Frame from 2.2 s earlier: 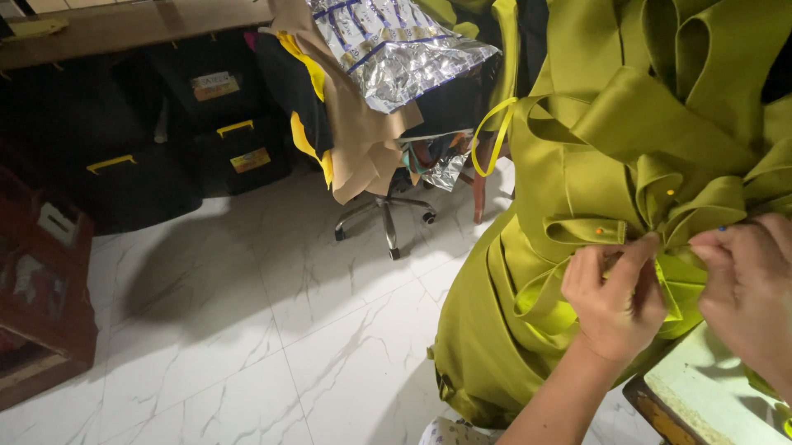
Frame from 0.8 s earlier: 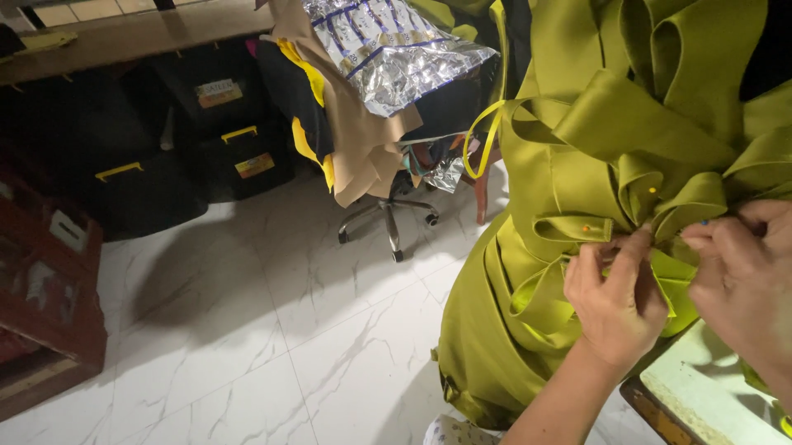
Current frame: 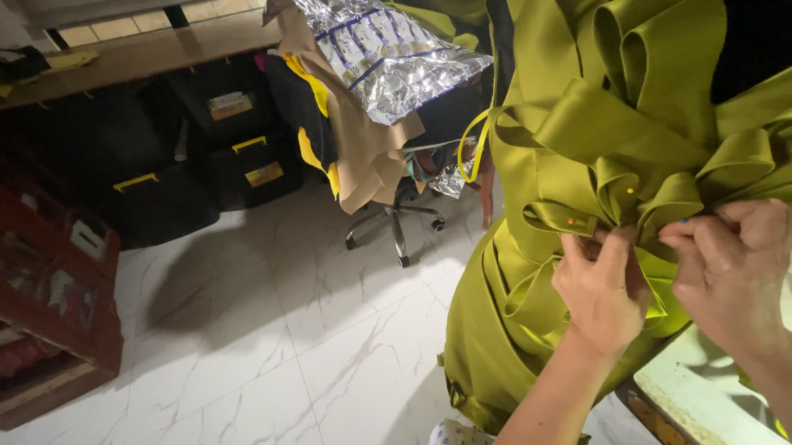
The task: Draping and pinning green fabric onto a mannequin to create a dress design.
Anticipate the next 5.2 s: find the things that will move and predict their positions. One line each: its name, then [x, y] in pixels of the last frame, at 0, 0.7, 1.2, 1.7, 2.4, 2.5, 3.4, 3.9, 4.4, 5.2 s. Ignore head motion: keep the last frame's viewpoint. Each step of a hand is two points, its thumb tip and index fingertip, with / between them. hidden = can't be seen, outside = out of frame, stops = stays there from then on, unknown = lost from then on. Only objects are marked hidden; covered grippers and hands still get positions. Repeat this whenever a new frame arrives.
needle with thread: hidden hidden hidden [630, 257] [575, 272] [564, 280] [373, 243] [342, 255] [575, 355] hidden
left hand: [626, 277]/[630, 233] [630, 274]/[632, 233] [594, 277]/[607, 253] [584, 245]/[588, 252] [554, 256]/[558, 267] [526, 294]/[547, 276] [358, 284]/[372, 259] [336, 296]/[343, 266] [542, 365]/[559, 358] [662, 231]/[700, 197]
right hand: [687, 223]/[675, 235] [702, 239]/[671, 236] [674, 236]/[678, 228] [731, 281]/[731, 278] [704, 330]/[690, 317] [715, 323]/[696, 315] [667, 274]/[670, 254] [645, 221]/[636, 229] [596, 392]/[600, 374] [687, 437]/[669, 428]

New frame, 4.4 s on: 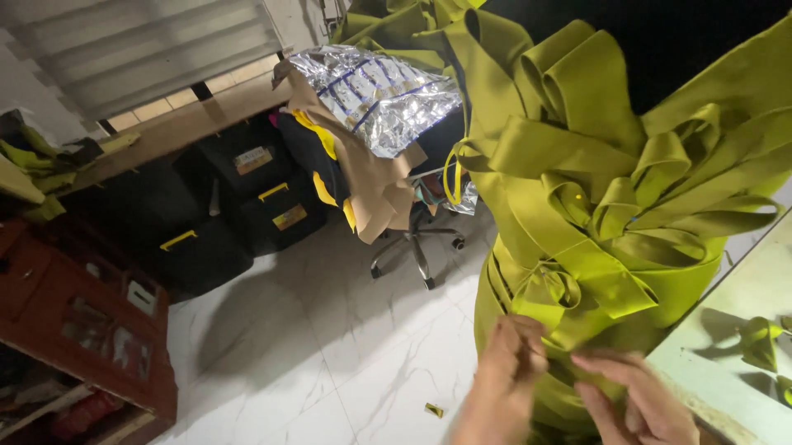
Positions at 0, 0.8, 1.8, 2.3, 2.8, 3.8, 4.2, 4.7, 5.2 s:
needle with thread: [554, 347] hidden [590, 265] [590, 266] hidden hidden hidden hidden hidden
left hand: [528, 361]/[538, 351] [604, 227]/[625, 195] [575, 218]/[617, 174] [602, 201]/[611, 179] [597, 191]/[609, 171] [601, 209]/[622, 161] [607, 214]/[613, 171] [613, 218]/[615, 174] [615, 213]/[615, 169]
right hand: [578, 379]/[576, 362] [670, 414]/[652, 408] [605, 309]/[591, 299] [593, 307]/[583, 302] [596, 307]/[587, 302] [592, 309]/[583, 298] [590, 308]/[580, 299] stops

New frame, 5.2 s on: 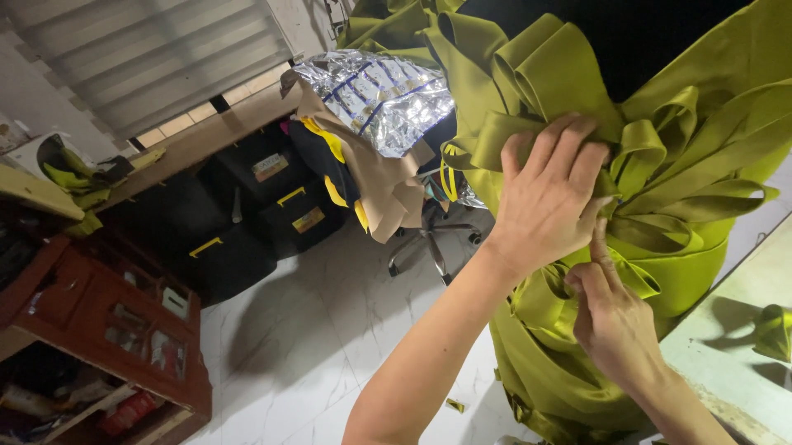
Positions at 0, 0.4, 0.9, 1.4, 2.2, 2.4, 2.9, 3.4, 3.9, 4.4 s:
needle with thread: hidden hidden hidden hidden [610, 248] [593, 247] [555, 262] [553, 265] [550, 267] [547, 269]
left hand: [605, 199]/[598, 156] [596, 217]/[599, 161] [544, 238]/[562, 238] [586, 202]/[606, 146] [590, 204]/[612, 132] [574, 198]/[609, 132] [591, 187]/[615, 165] [595, 245]/[606, 241] [587, 182]/[604, 194] [596, 183]/[616, 188]
right hand: [587, 291]/[579, 288] [588, 294]/[578, 285] [586, 290]/[579, 290] [588, 292]/[580, 286] [595, 261]/[592, 260] [579, 242]/[583, 264] [563, 267]/[561, 275] [540, 310]/[531, 317] [521, 285]/[522, 279] [556, 277]/[569, 274]

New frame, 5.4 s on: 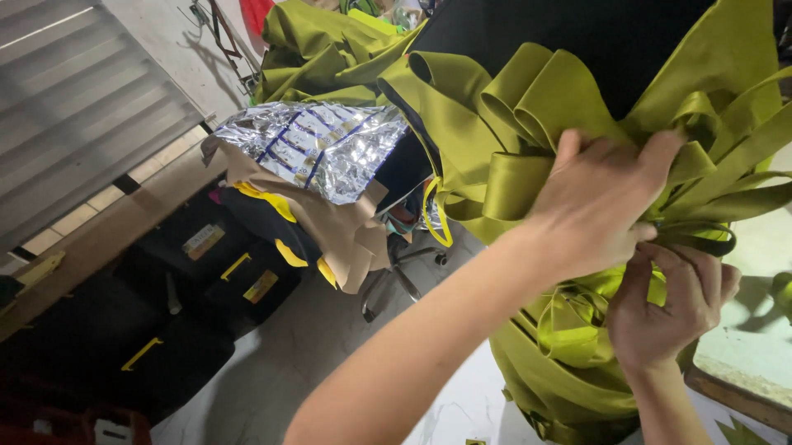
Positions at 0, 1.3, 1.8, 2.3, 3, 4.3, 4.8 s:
needle with thread: [641, 244] [620, 272] [617, 259] [621, 258] hidden hidden hidden
left hand: [629, 225]/[663, 157] [618, 219]/[633, 215] [619, 222]/[630, 216] [618, 224]/[628, 224] [622, 239]/[628, 238] [595, 229]/[637, 229] [613, 245]/[616, 239]
right hand: [648, 248]/[641, 249] [620, 283]/[633, 278] [604, 261]/[613, 265] [604, 260]/[618, 264] [612, 248]/[625, 259] unknown

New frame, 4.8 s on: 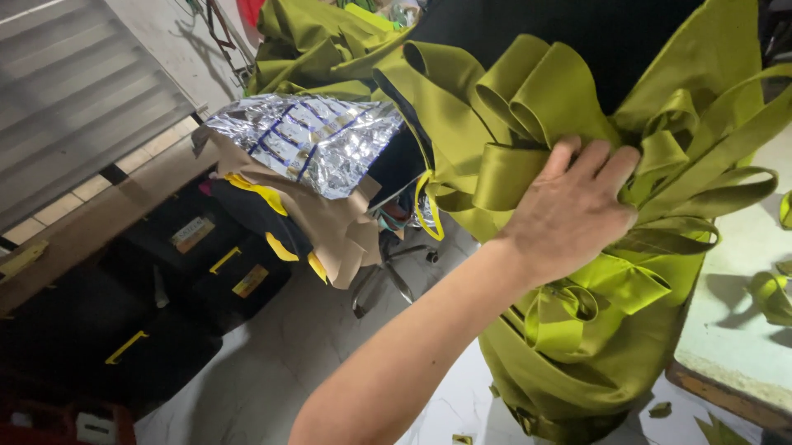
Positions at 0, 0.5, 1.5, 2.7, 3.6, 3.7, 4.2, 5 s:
left hand: [605, 235]/[608, 229] [570, 213]/[608, 224] [591, 218]/[620, 231] [606, 212]/[617, 223] [575, 231]/[613, 228] [580, 242]/[620, 224] [582, 239]/[639, 209] [590, 221]/[642, 208]

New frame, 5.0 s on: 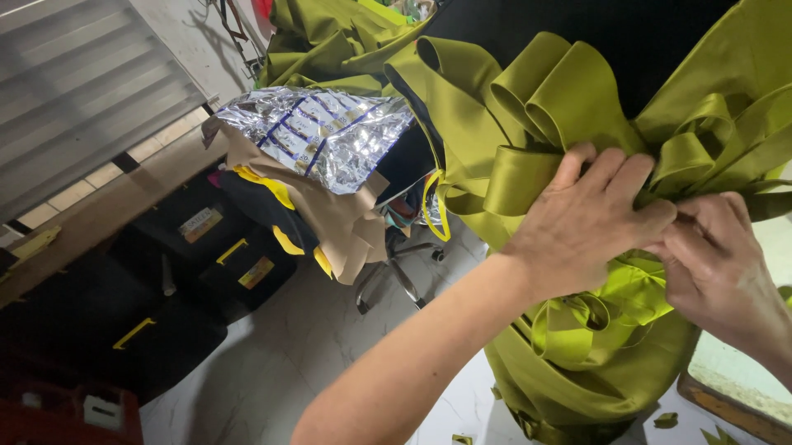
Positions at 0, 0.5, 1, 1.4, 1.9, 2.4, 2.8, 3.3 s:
needle with thread: hidden hidden hidden hidden [621, 252] [620, 250] [622, 254] [538, 289]
left hand: [602, 228]/[658, 217] [605, 217]/[649, 227] [592, 217]/[658, 225] [593, 274]/[603, 273] [611, 253]/[609, 254] [609, 247]/[605, 251] [609, 272]/[606, 256] [547, 314]/[546, 293]
right hand: [670, 238]/[671, 244] [657, 229]/[660, 238] [684, 247]/[654, 236] [667, 236]/[652, 241] [668, 235]/[646, 234] [656, 231]/[643, 234] [670, 236]/[644, 239] [661, 245]/[642, 238]

